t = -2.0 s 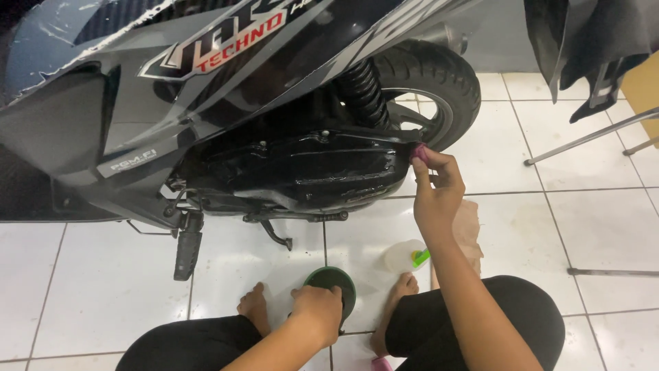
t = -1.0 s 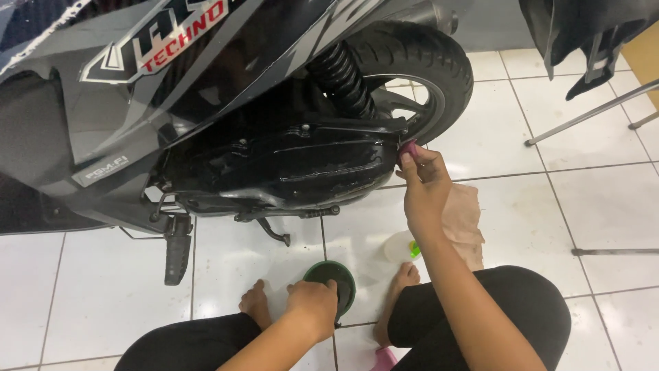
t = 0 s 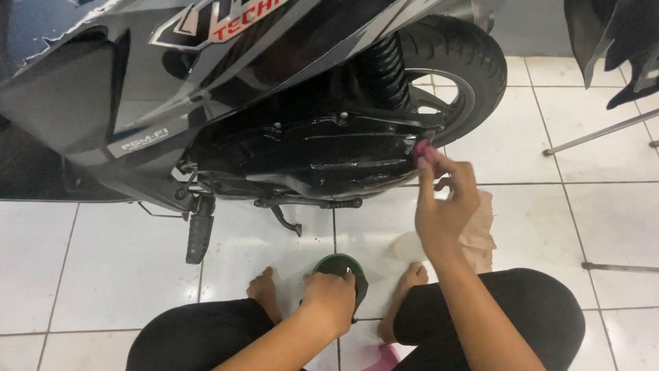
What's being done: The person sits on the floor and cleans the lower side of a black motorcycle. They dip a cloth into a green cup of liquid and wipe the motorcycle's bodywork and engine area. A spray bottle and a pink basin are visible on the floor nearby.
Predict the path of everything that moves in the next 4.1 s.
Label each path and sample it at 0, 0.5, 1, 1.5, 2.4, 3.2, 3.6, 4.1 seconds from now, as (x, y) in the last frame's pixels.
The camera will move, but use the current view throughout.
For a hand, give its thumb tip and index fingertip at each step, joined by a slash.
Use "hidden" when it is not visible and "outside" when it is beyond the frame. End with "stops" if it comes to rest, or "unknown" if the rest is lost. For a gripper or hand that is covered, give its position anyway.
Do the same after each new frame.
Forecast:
small pink cloth: (423, 151) (392, 162) (382, 153) (345, 150) (240, 183) (294, 176) (319, 175) (352, 174)
left hand: (337, 315)/(348, 272) (333, 320)/(342, 278) (334, 317)/(340, 278) (343, 323)/(349, 280) (351, 340)/(359, 293) (338, 326)/(348, 280) (335, 324)/(339, 287) (334, 320)/(340, 284)
right hand: (420, 161)/(425, 154) (398, 168)/(401, 160) (388, 155)/(387, 147) (349, 152)/(349, 138) (246, 179)/(233, 182) (304, 178)/(294, 177) (333, 170)/(319, 172) (364, 173)/(356, 170)

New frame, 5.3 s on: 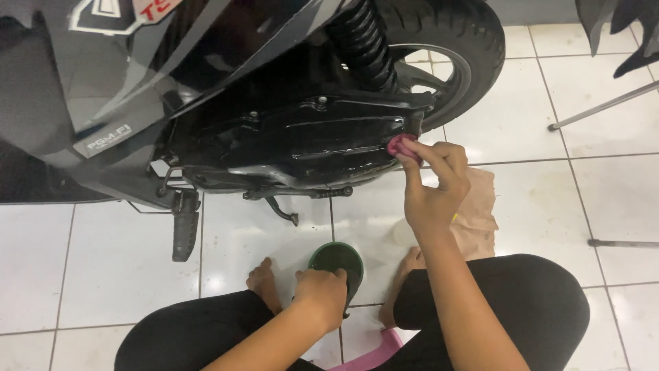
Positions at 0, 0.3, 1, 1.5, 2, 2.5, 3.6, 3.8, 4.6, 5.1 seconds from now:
small pink cloth: (401, 146) (422, 153) (406, 167) (398, 172) (410, 160) (416, 163) (401, 170) (360, 189) (382, 183) (350, 189)
right hand: (405, 150)/(408, 141) (426, 154)/(426, 148) (405, 173)/(407, 176) (398, 175)/(400, 174) (411, 163)/(413, 162) (421, 166)/(419, 166) (406, 170)/(400, 174) (366, 187)/(363, 190) (391, 183)/(388, 186) (355, 188)/(357, 191)

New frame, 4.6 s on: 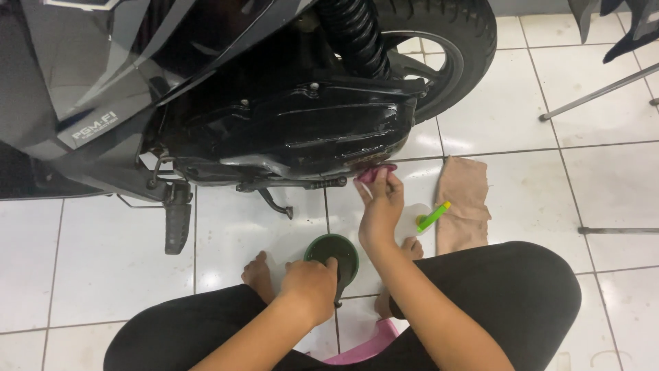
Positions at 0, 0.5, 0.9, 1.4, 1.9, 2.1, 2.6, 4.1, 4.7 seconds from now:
small pink cloth: (376, 173) (344, 180) (401, 159) (401, 159) (359, 178) (405, 145) (394, 141) (281, 150) (214, 171)
left hand: (323, 300)/(325, 274) (329, 302)/(330, 266) (329, 304)/(331, 263) (324, 304)/(331, 262) (331, 306)/(331, 268) (320, 301)/(331, 260) (319, 306)/(326, 263) (323, 315)/(332, 265) (330, 321)/(336, 279)
right hand: (385, 173)/(382, 176) (349, 178)/(351, 181) (406, 162)/(409, 160) (406, 165)/(412, 164) (360, 181)/(362, 178) (410, 148)/(412, 146) (400, 144)/(403, 141) (300, 149)/(277, 149) (221, 167)/(206, 171)

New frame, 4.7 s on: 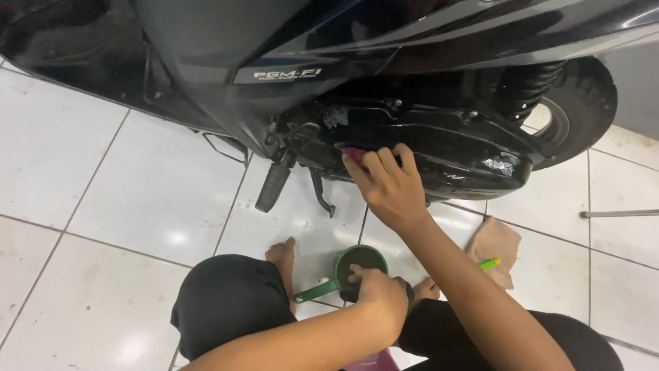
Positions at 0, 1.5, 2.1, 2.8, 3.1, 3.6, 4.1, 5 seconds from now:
small pink cloth: (353, 156) (381, 166) (407, 184) (417, 193) (452, 203) (456, 192) (430, 170) (417, 172)
black scrubbing pad: (407, 294) (401, 292) (391, 297) (391, 300) (391, 296) (394, 303) (399, 298) (395, 297)
left hand: (384, 330)/(391, 293) (378, 316)/(388, 280) (363, 312)/(371, 288) (368, 313)/(376, 288) (366, 319)/(377, 280) (365, 326)/(372, 299) (369, 320)/(378, 292) (365, 322)/(379, 283)
right hand: (360, 154)/(347, 154) (380, 161)/(377, 169) (417, 184)/(410, 187) (422, 195)/(420, 200) (452, 207)/(456, 206) (452, 194)/(460, 196) (428, 175)/(439, 173) (435, 182)/(427, 164)

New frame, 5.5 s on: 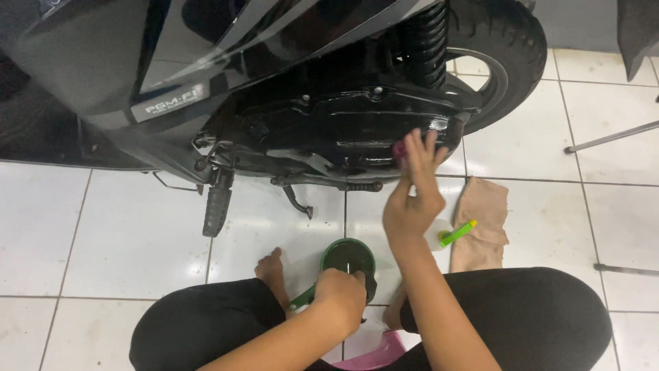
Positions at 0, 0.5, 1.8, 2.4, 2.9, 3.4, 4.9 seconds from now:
small pink cloth: (399, 153) (464, 150) (429, 174) (395, 180) (389, 182) (377, 183) (293, 186)
black scrubbing pad: (370, 288) (369, 284) (378, 284) (373, 291) (341, 295) (308, 299) (290, 308)
left hand: (344, 314)/(349, 283) (342, 307)/(353, 274) (347, 314)/(357, 275) (348, 321)/(352, 293) (351, 315)/(351, 293) (345, 314)/(346, 289) (321, 313)/(316, 304)
right hand: (411, 162)/(411, 139) (467, 156)/(482, 134) (435, 176)/(441, 169) (394, 182)/(402, 181) (389, 183)/(392, 181) (379, 187)/(384, 189) (296, 193)/(298, 191)

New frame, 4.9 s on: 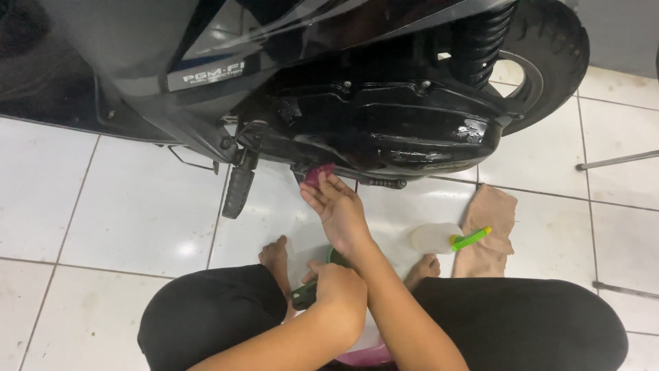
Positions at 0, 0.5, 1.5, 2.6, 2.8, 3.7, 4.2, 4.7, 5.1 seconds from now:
small pink cloth: (318, 175) (325, 154) (400, 181) (296, 148) (300, 146) (348, 168) (327, 126) (343, 126) (307, 152)
black scrubbing pad: (304, 298) (298, 289) (317, 296) (327, 300) (327, 300) (327, 301) (376, 293) (317, 302) (326, 298)
left hand: (335, 306)/(329, 297) (334, 299)/(333, 284) (352, 312)/(350, 294) (355, 326)/(344, 307) (360, 326)/(349, 305) (354, 327)/(344, 311) (358, 316)/(351, 297) (351, 318)/(342, 303) (358, 315)/(349, 303)
right hand: (321, 182)/(323, 181) (324, 164)/(320, 155) (406, 188)/(411, 184) (305, 161)/(301, 153) (310, 160)/(305, 152) (361, 172)/(353, 167) (330, 123)/(322, 121) (343, 122)/(337, 115) (313, 155)/(307, 149)

